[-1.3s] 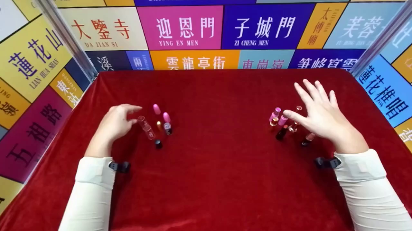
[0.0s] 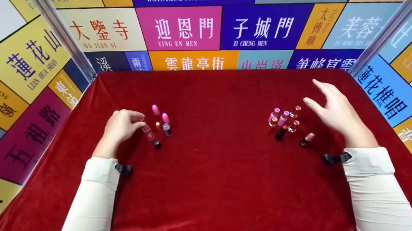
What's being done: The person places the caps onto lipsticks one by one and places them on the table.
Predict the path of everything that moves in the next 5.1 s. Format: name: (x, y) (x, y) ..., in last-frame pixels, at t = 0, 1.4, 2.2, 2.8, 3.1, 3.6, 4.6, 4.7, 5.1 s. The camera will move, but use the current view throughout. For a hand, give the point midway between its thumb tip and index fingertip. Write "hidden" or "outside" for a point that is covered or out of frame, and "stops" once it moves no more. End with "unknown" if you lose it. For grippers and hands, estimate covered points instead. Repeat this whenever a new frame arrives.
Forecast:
clear lipstick cap: (142, 122) (142, 121) (135, 110) (174, 93) (181, 98) (179, 99) (180, 95) (181, 95) (187, 96)
rose-gold lipstick with red base: (294, 114) (293, 113) (294, 113) (294, 113) (294, 113) (301, 109) (274, 85) (264, 87) (236, 106)
left hand: (149, 117) (149, 118) (141, 103) (178, 87) (185, 89) (183, 91) (185, 88) (185, 88) (190, 88)
right hand: (311, 87) (296, 113) (296, 113) (295, 114) (295, 114) (302, 111) (277, 88) (268, 89) (240, 106)

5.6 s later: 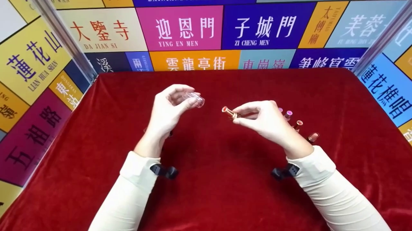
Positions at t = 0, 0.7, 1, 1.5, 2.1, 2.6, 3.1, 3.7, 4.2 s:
clear lipstick cap: (196, 100) (210, 108) (213, 110) (217, 113) (218, 115) stops
rose-gold lipstick with red base: (231, 114) (227, 117) stops
left hand: (200, 92) (213, 103) (216, 105) (220, 108) (224, 112) stops
right hand: (236, 114) (233, 118) (232, 119) (230, 119) stops

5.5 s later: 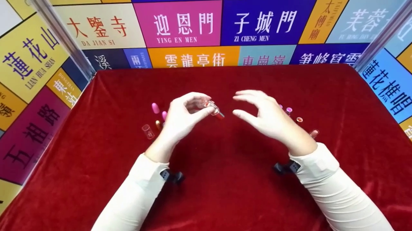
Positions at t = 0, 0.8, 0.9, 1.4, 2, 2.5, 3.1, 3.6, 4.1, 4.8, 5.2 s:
clear lipstick cap: (210, 105) (169, 82) (165, 79) (157, 76) (148, 76) (159, 86) (166, 88) stops
rose-gold lipstick with red base: (216, 111) (173, 87) (167, 83) (160, 81) (150, 82) (160, 91) (166, 94) stops
left hand: (216, 101) (175, 77) (170, 74) (162, 72) (154, 74) (165, 83) (170, 86) (171, 88) (171, 82) (167, 88) (164, 128)
right hand: (237, 103) (277, 85) (284, 85) (310, 109) (308, 139) stops

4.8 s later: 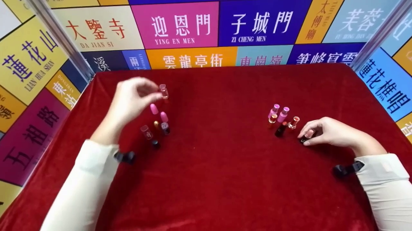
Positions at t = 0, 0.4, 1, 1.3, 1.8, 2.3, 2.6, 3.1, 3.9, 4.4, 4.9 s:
black lipstick cap: (155, 144) (155, 144) (155, 144) (157, 144) (163, 137) (185, 111) (181, 101) (181, 100) (183, 99) (189, 102) (194, 106)
lipstick with black base and copper tube: (306, 136) (306, 136) (306, 136) (306, 136) (306, 136) (306, 136) (306, 136) (308, 135) (283, 106) (247, 109) (229, 118)
left hand: (164, 89) (162, 128) (162, 141) (164, 142) (173, 133) (193, 106) (188, 95) (187, 93) (189, 93) (193, 95) (199, 100)
right hand: (305, 139) (306, 139) (305, 139) (305, 139) (305, 139) (304, 139) (305, 139) (308, 139) (283, 110) (248, 113) (233, 122)

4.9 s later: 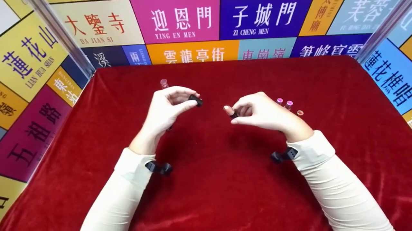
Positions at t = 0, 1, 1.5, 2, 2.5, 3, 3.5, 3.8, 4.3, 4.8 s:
black lipstick cap: (196, 101) (208, 109) (211, 112) (212, 113) (213, 114) stops
lipstick with black base and copper tube: (232, 113) (224, 119) stops
left hand: (201, 95) (212, 104) (216, 108) (217, 109) (218, 109) stops
right hand: (236, 116) (228, 122) stops

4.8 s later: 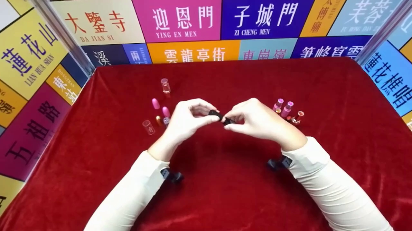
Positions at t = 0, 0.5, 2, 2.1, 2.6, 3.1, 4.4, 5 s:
black lipstick cap: (216, 116) (216, 115) (186, 74) (185, 73) (182, 74) (184, 79) (189, 82) (188, 84)
lipstick with black base and copper tube: (227, 121) (227, 120) (190, 83) (190, 83) (185, 83) (185, 88) (189, 91) (189, 92)
left hand: (221, 111) (221, 110) (192, 68) (192, 67) (189, 69) (190, 76) (194, 78) (192, 75)
right hand: (228, 123) (228, 122) (309, 100) (309, 105) (302, 120) (297, 121) stops

